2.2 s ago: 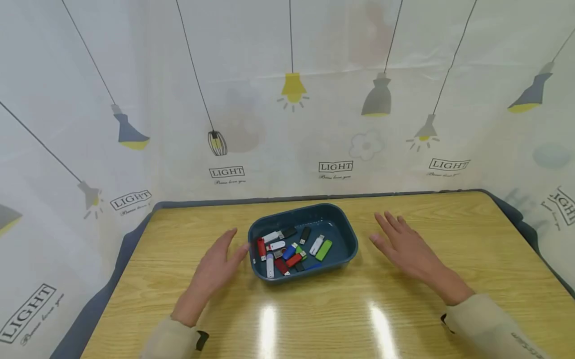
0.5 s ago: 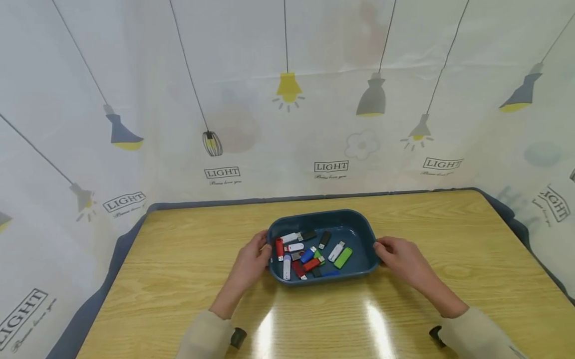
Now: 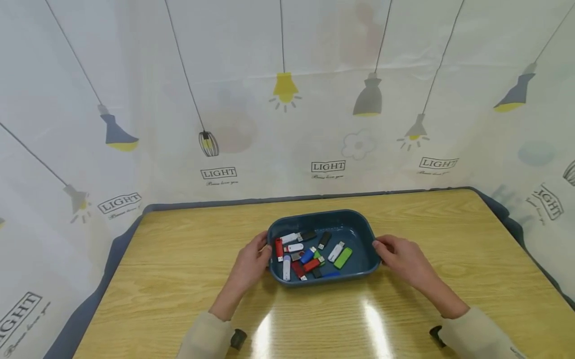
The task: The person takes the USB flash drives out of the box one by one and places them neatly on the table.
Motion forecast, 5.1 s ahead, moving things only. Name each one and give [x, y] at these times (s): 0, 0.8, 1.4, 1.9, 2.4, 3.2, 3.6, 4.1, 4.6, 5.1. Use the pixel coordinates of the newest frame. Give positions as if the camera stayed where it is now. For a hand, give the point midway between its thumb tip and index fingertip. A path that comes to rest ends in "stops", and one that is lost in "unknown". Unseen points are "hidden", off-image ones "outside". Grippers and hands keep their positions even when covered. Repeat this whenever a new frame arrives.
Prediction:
green USB flash drive: [343, 257] [343, 257] [339, 258] [338, 259] [338, 256] [363, 239] [388, 232] [408, 235] [408, 241] [410, 248]
right hand: [370, 240] [343, 249] [340, 259] [335, 258] [336, 254] [359, 240] [382, 234] [401, 235] [403, 239] [402, 246]

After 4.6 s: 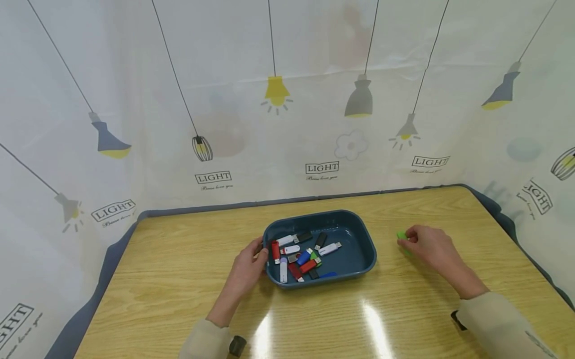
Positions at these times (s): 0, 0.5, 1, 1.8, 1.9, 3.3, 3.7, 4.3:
right hand: [398, 238] [398, 245] [398, 248] [401, 233] [401, 231] [347, 222] [334, 231] [327, 243]

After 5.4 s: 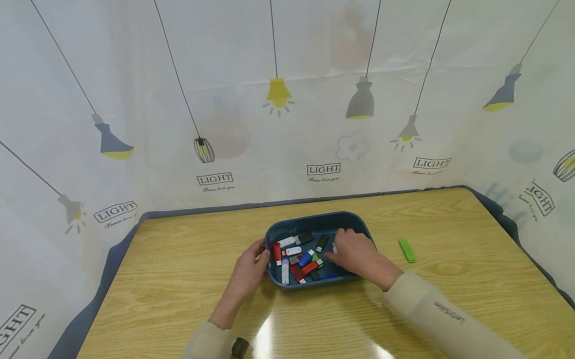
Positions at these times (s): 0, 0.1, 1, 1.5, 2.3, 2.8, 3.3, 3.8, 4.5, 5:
white USB flash drive: [335, 248] [335, 248] [335, 247] [342, 241] [364, 233] [384, 229] [406, 230] [420, 233] [424, 242] [422, 247]
right hand: [333, 248] [333, 249] [338, 249] [342, 245] [360, 235] [379, 232] [399, 231] [413, 234] [417, 239] [415, 242]

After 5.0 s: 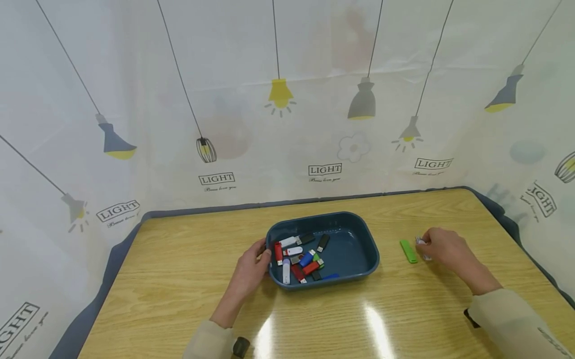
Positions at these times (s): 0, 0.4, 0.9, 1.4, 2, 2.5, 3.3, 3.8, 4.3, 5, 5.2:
right hand: [416, 243] [415, 247] [415, 247] [413, 229] [363, 230] [330, 240] [320, 248] [320, 248] [323, 249] [327, 245] [330, 243]

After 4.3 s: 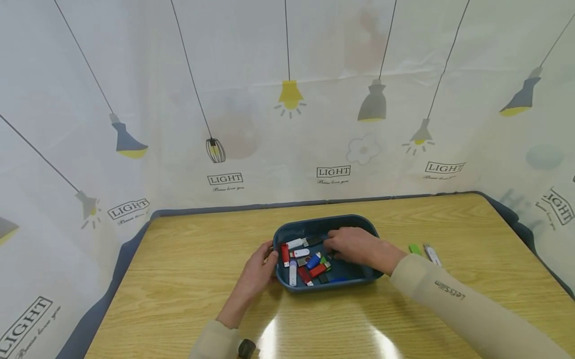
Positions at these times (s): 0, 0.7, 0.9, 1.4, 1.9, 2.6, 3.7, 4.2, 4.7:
black USB flash drive: [329, 250] [338, 246] [342, 244] [355, 240] [382, 236] [428, 236] [445, 251] [446, 255] [446, 256]
right hand: [330, 252] [335, 248] [338, 246] [351, 240] [375, 239] [417, 238] [436, 245] [436, 250] [438, 250]

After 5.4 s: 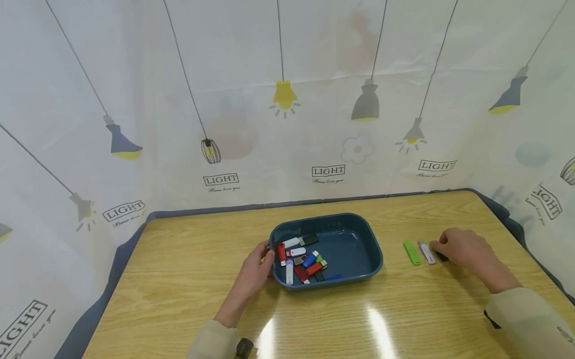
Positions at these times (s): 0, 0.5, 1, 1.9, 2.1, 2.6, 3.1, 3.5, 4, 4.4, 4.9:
blue USB flash drive: [310, 259] [310, 259] [310, 259] [310, 259] [310, 259] [309, 256] [309, 254] [309, 253] [312, 253] [317, 249] [330, 242]
right hand: [432, 245] [413, 222] [379, 224] [311, 248] [308, 253] [305, 251] [308, 252] [309, 254] [312, 251] [313, 249] [326, 241]

